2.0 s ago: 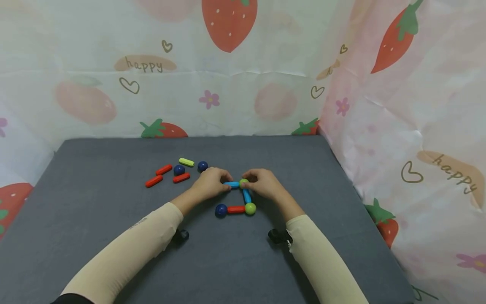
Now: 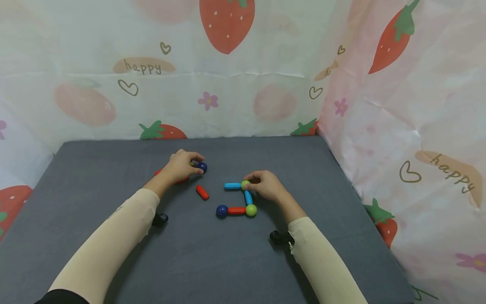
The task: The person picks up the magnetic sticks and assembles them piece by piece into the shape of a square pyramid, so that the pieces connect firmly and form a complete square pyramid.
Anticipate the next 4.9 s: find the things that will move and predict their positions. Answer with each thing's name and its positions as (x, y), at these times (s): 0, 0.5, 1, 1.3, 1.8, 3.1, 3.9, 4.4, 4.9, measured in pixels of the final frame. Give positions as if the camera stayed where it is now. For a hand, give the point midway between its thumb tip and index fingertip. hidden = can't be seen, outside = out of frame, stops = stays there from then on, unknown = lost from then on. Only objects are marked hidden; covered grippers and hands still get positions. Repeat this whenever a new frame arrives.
dark blue magnetic ball: (202, 168) (202, 168) (204, 168) (207, 171) (215, 179) (223, 188) stops
left hand: (204, 164) (205, 166) (207, 166) (209, 169) (217, 176) (224, 185) (221, 183) (207, 186) (205, 190)

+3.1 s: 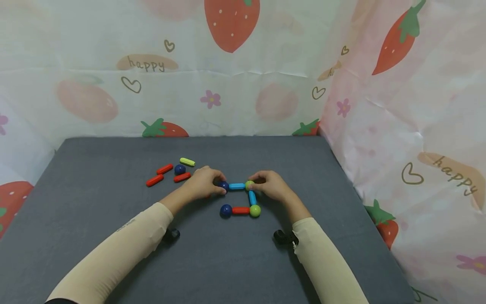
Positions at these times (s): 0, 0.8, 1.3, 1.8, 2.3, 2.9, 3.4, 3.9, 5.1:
red magnetic stick: (204, 191) (204, 191) (204, 191) (204, 192) (204, 193) (209, 191) (212, 195) (214, 194) (221, 198)
left hand: (225, 184) (222, 182) (209, 184) (206, 189) (207, 191) (211, 190) (213, 192) (215, 191) (220, 195)

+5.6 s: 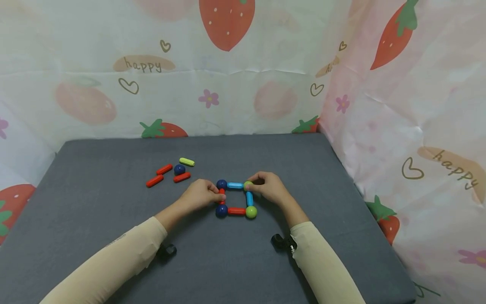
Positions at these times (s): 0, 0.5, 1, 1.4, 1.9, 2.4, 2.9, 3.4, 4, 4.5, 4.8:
magnetic stick-and-ball frame: (235, 198) (236, 198) (236, 198) (233, 197) (224, 196) (218, 193) stops
light blue magnetic stick: (235, 185) (235, 185) (235, 185) (232, 184) (222, 183) (215, 181) stops
dark blue magnetic ball: (222, 184) (222, 184) (222, 184) (218, 184) (208, 183) (202, 181) stops
red magnetic stick: (222, 197) (222, 197) (222, 197) (219, 197) (210, 195) (203, 193) stops
left hand: (221, 194) (221, 197) (222, 207) (219, 207) (209, 205) (204, 204) (204, 203) (204, 202) (203, 201) (183, 184) (168, 176)
right hand: (243, 182) (244, 182) (245, 182) (242, 181) (232, 179) (226, 176) (230, 179) (231, 195) (232, 199) stops

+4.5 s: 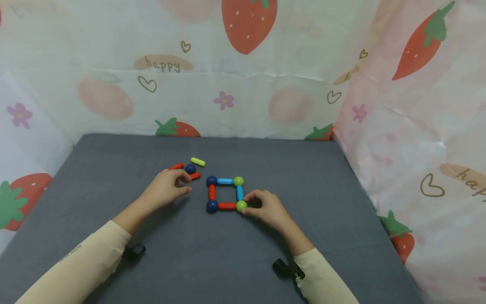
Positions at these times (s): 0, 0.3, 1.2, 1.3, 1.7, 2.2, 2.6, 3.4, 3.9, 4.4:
red magnetic stick: (166, 178) (166, 178) (166, 179) (166, 178) (168, 173) (182, 172) (194, 178) (214, 192) (216, 195) (216, 196)
left hand: (192, 184) (179, 174) (171, 177) (171, 176) (174, 173) (186, 173) (197, 179) (215, 191) stops

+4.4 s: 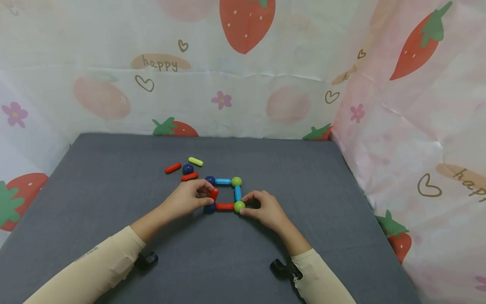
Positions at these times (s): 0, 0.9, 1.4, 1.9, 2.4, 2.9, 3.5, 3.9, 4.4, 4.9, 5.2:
red magnetic stick: (190, 177) (190, 177) (190, 177) (190, 177) (191, 179) (192, 180) (193, 180) (199, 171) (206, 168) (209, 172) (208, 173)
left hand: (214, 193) (196, 178) (189, 175) (190, 176) (191, 178) (194, 180) (195, 180) (200, 172) (207, 168) (210, 171) (209, 173)

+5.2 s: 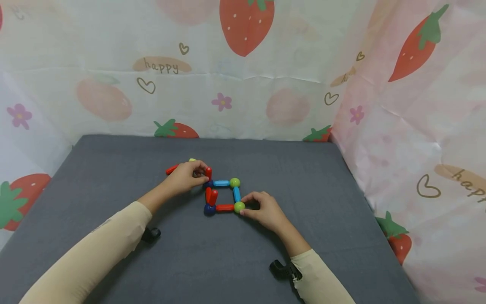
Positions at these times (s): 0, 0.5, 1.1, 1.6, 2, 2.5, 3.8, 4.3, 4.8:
light blue magnetic stick: (221, 183) (219, 185) (215, 188) (208, 191) (208, 193) (208, 194) (213, 195) (212, 199) (211, 204)
dark blue magnetic ball: (208, 183) (206, 187) (202, 193) (201, 202) (204, 206) (206, 208) (215, 211) (216, 216) (218, 219)
red magnetic stick: (208, 195) (207, 199) (208, 204) (211, 209) (215, 209) (218, 209) (230, 208) stops
red magnetic stick: (214, 198) (214, 201) (217, 205) (223, 204) (229, 202) (231, 202) (242, 197) stops
red magnetic stick: (208, 174) (207, 178) (202, 185) (198, 193) (201, 197) (203, 199) (213, 202) (214, 207) (216, 210)
left hand: (209, 174) (208, 179) (205, 188) (200, 199) (203, 202) (203, 205) (214, 207) (200, 190) (181, 166)
right hand: (238, 203) (237, 204) (238, 198) (238, 189) (238, 185) (237, 185) (240, 202) stops

